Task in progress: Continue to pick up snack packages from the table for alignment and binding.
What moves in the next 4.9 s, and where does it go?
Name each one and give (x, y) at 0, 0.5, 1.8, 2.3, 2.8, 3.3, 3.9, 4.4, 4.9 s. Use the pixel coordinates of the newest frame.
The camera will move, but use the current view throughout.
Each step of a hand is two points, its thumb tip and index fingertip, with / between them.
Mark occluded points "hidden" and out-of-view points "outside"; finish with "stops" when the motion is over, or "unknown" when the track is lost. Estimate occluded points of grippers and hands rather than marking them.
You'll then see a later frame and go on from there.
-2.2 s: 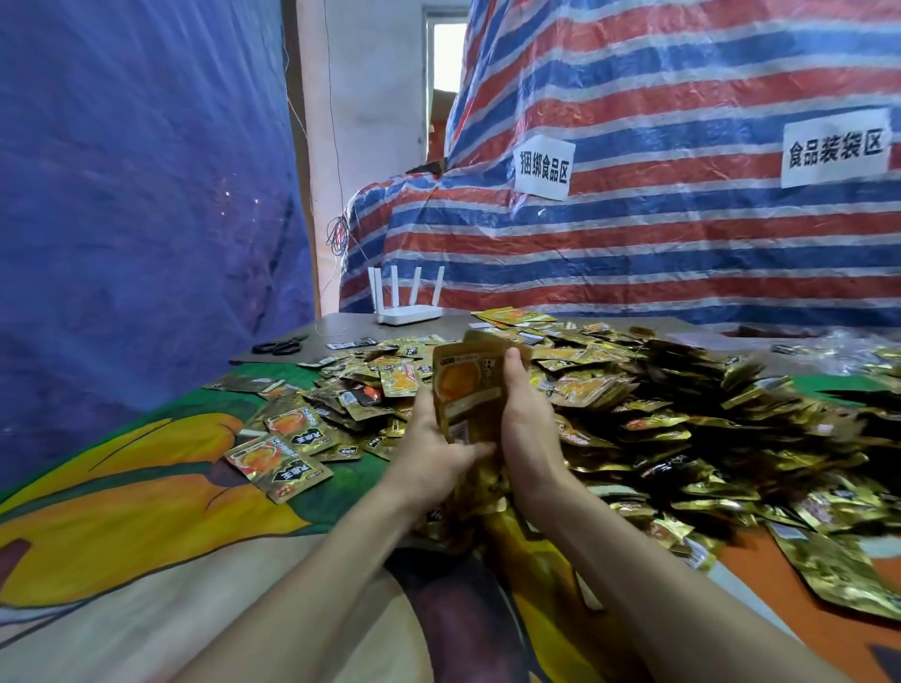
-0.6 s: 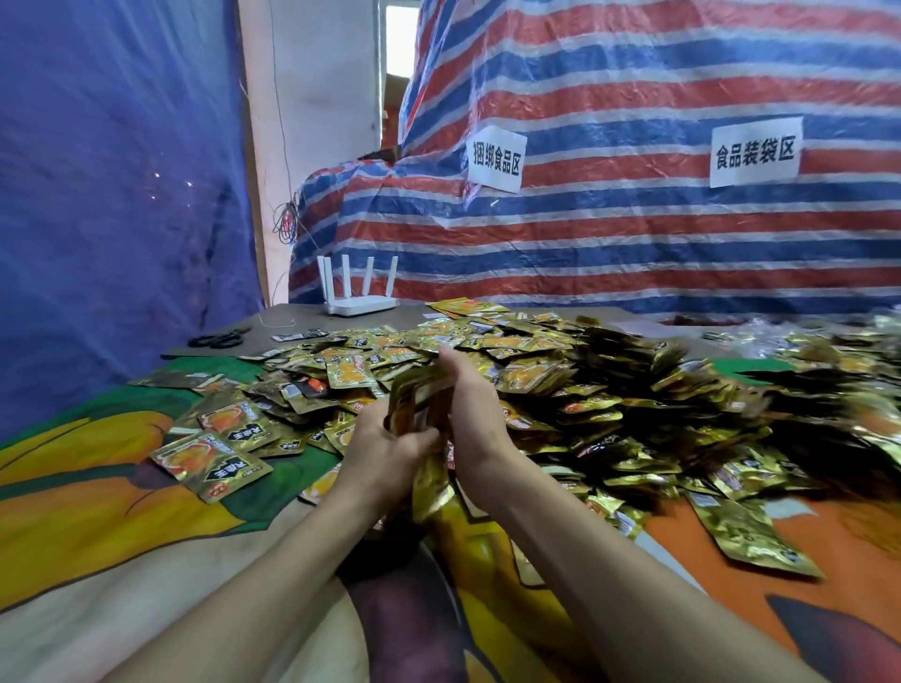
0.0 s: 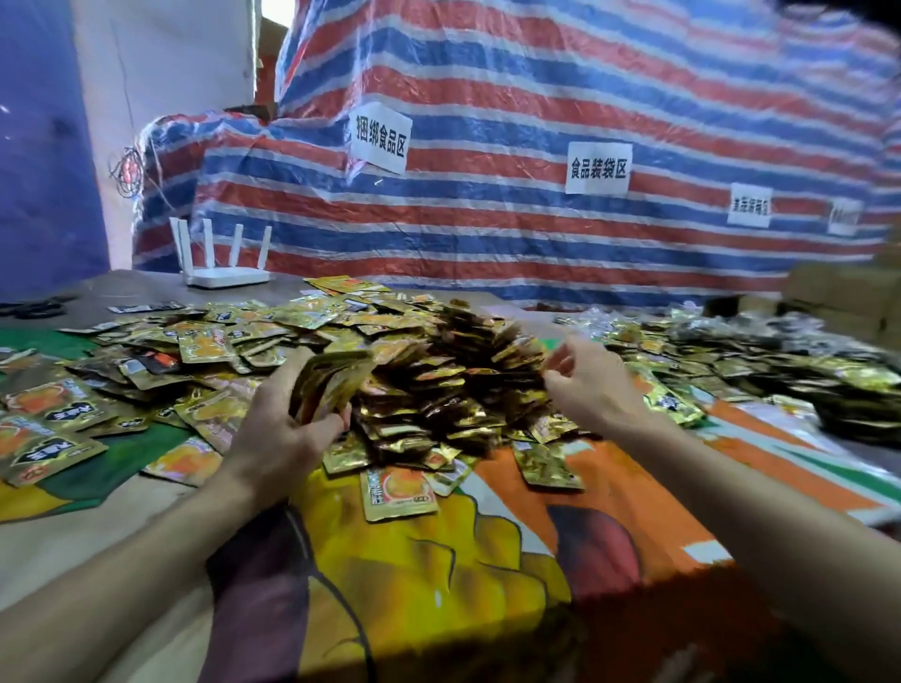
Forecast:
stack of gold snack packets: (332, 387) (325, 392) (240, 398) (204, 389) (213, 390) (185, 365) (223, 358) (229, 371) (381, 291)
thin yellow rubber band: hidden hidden (271, 353) (272, 370) (283, 349) (225, 362) (234, 346) hidden hidden
left hand: (345, 414)/(345, 395) (345, 420)/(341, 399) (258, 382)/(290, 364) (226, 374)/(262, 343) (230, 374)/(263, 358) (185, 347)/(204, 325) (220, 342)/(256, 321) (242, 348)/(281, 333) (286, 367)/(289, 370)
right hand: (541, 372)/(536, 369) (660, 452)/(661, 452) (269, 350)/(270, 354) (273, 369)/(273, 378) (269, 352)/(257, 306) (193, 402)/(227, 326) (196, 408)/(254, 331) (230, 380)/(248, 355) (379, 293)/(389, 266)

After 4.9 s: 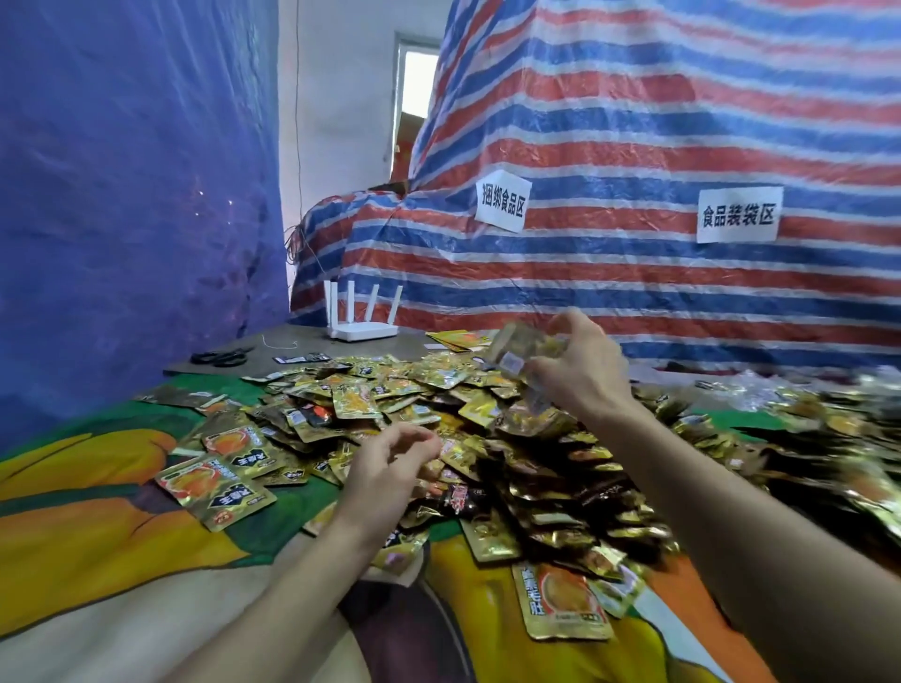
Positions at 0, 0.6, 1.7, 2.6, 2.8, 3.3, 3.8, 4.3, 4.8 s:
stack of gold and black snack packets: hidden hidden (334, 437) (330, 389) (396, 432) (435, 468) (410, 461) (424, 446) (424, 479)
left hand: (439, 436)/(441, 440) (440, 454)/(430, 452) (302, 416)/(307, 412) (287, 361)/(308, 385) (348, 383)/(360, 410) (426, 444)/(426, 425) (387, 411)/(378, 381) (426, 467)/(426, 415) (450, 501)/(449, 472)
right hand: (530, 361)/(541, 332) (504, 394)/(524, 381) (338, 488)/(381, 482) (436, 408)/(422, 395) (455, 386)/(450, 386) (462, 392)/(457, 394) (447, 427)/(419, 406) (438, 403)/(418, 418) (457, 401)/(408, 442)

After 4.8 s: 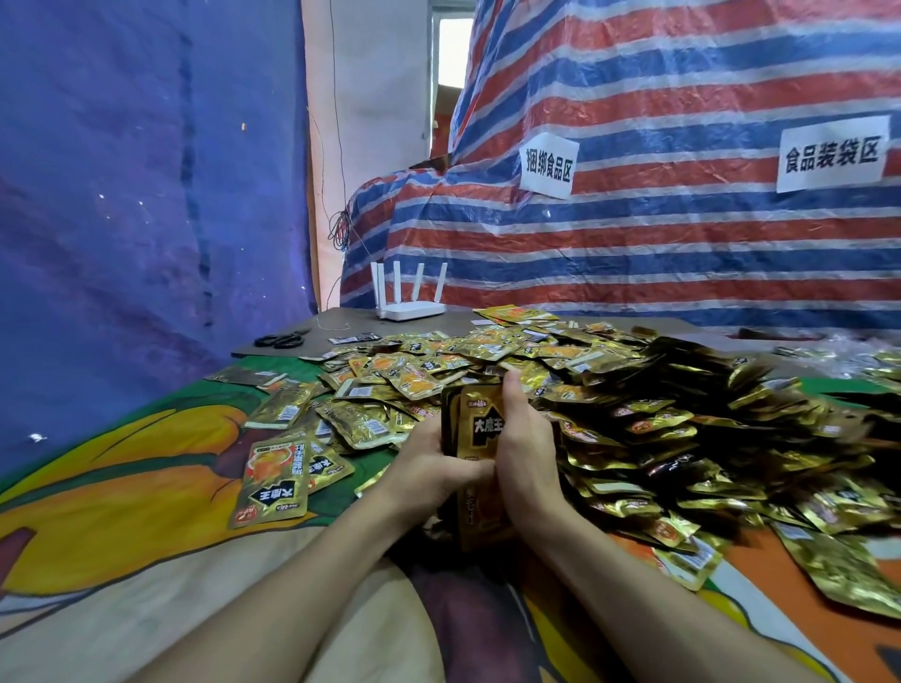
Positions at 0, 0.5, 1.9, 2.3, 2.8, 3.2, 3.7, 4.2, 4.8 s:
stack of gold and black snack packets: (479, 448) (494, 426) (517, 453) (497, 451) (444, 429) (446, 440) (432, 431) (446, 436) (441, 410)
thin yellow rubber band: hidden hidden hidden hidden (484, 404) (485, 427) (503, 418) (513, 395) (451, 400)
left hand: (506, 469)/(505, 441) (528, 468)/(509, 396) (549, 497)/(541, 462) (527, 488)/(523, 453) (471, 448)/(503, 424) (467, 459)/(494, 440) (455, 440)/(475, 401) (467, 449)/(493, 421) (438, 394)/(462, 394)
right hand: (510, 369)/(461, 412) (508, 370)/(499, 379) outside (859, 439)/(856, 454) (498, 401)/(490, 402) (492, 421)/(496, 429) (513, 407)/(509, 419) (502, 402)/(495, 359) (422, 442)/(459, 391)

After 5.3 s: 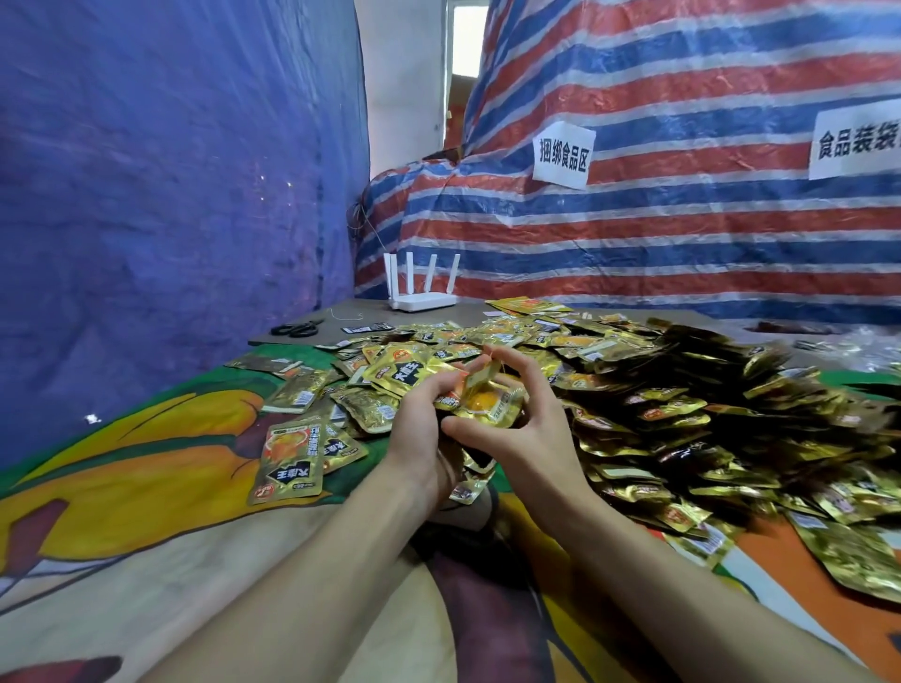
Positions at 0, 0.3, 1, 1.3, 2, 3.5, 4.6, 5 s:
stack of gold and black snack packets: (458, 390) (453, 386) (461, 395) (435, 391) (588, 296) hidden hidden hidden
stack of gold snack packets: hidden hidden hidden hidden hidden (412, 382) (468, 343) (507, 328)
left hand: (470, 374)/(498, 368) (460, 370)/(487, 366) (470, 374)/(505, 359) (467, 383)/(487, 366) (497, 372)/(507, 392) (374, 410)/(379, 400) (329, 351)/(345, 329) (337, 308)/(322, 277)
right hand: (447, 434)/(479, 353) (449, 427)/(482, 330) (522, 382)/(497, 385) (464, 413)/(465, 385) (595, 283)/(607, 259) (433, 386)/(426, 371) (493, 338)/(488, 350) (535, 319)/(521, 335)

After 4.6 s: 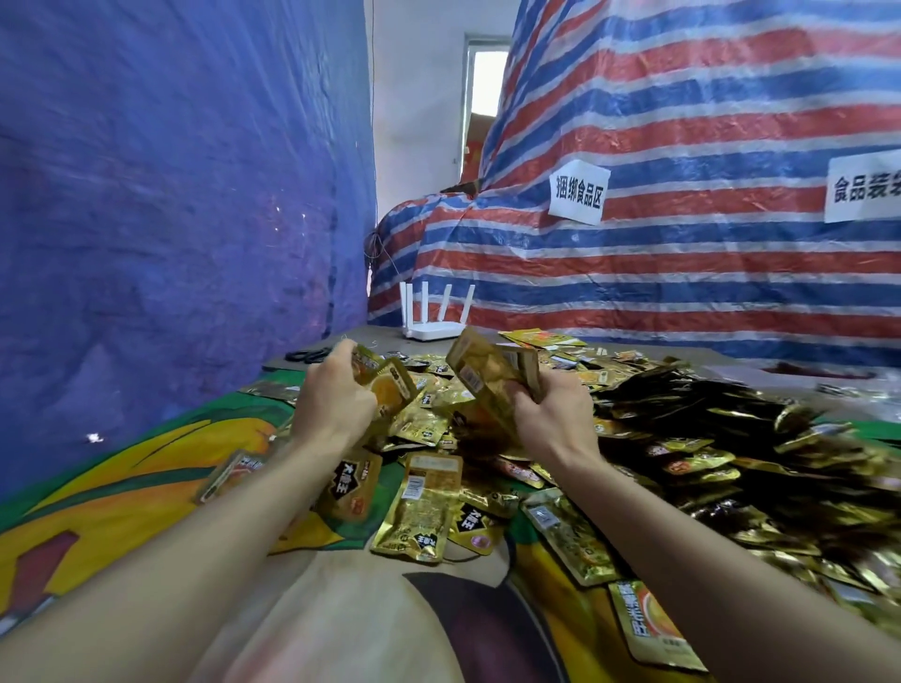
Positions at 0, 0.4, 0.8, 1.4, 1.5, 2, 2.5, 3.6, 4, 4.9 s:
stack of gold snack packets: (486, 383) (527, 371) (520, 405) (523, 405) (522, 395) (509, 410) (475, 438) (508, 466) (501, 472) (504, 450)
left hand: (346, 385)/(363, 364) (356, 344)/(344, 313) (403, 409)/(377, 358) (436, 453)/(426, 396) (429, 435)/(405, 393) (451, 439)/(453, 436) (475, 470)/(499, 442) (540, 499)/(518, 436) (533, 499)/(553, 452) (519, 495)/(530, 406)
right hand: (511, 379)/(506, 391) (555, 362)/(542, 378) (558, 391)/(543, 395) (568, 381)/(541, 400) (567, 379)/(541, 402) (543, 401)/(524, 404) (503, 412)/(489, 420) (553, 390)/(518, 406) (523, 393)/(482, 423) (659, 458)/(665, 443)

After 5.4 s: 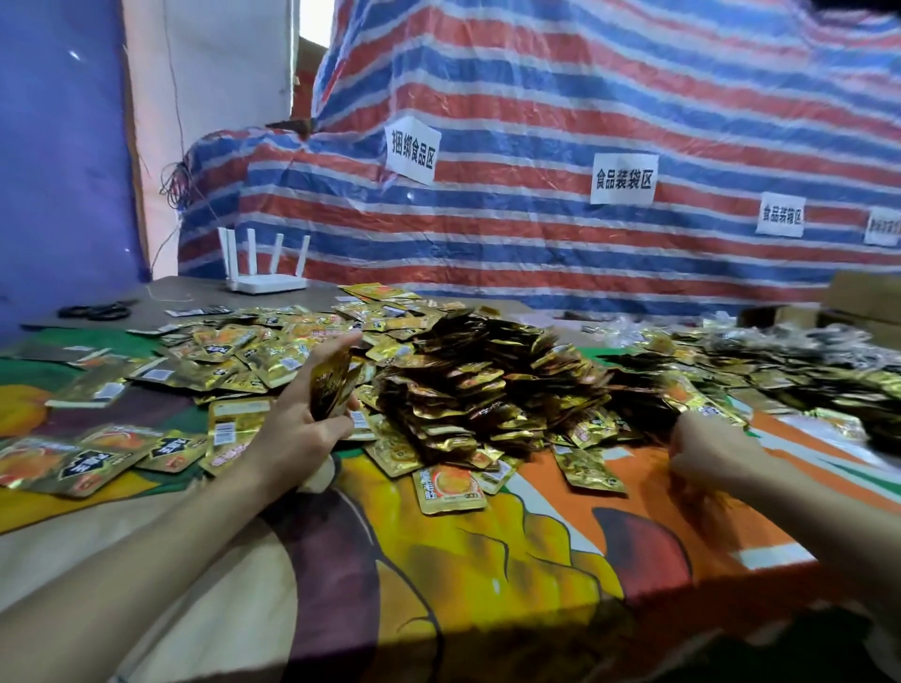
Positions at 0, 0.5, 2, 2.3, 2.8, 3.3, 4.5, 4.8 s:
stack of gold snack packets: (334, 383) (324, 384) (286, 407) (292, 409) (248, 387) (286, 373) (347, 363) (480, 276)
thin yellow rubber band: hidden hidden (345, 381) (372, 349) (305, 388) (294, 366) hidden hidden
left hand: (347, 424)/(358, 335) (346, 420)/(358, 338) (297, 396)/(314, 375) (310, 402)/(343, 382) (268, 355)/(272, 357) (287, 332)/(325, 356) (353, 370)/(341, 358) (362, 393)/(356, 373)
right hand: (685, 459)/(685, 458) (655, 401)/(665, 406) (372, 365)/(370, 370) (373, 353)/(353, 319) (297, 398)/(308, 356) (259, 416)/(288, 354) (330, 404)/(346, 335) (461, 295)/(481, 273)

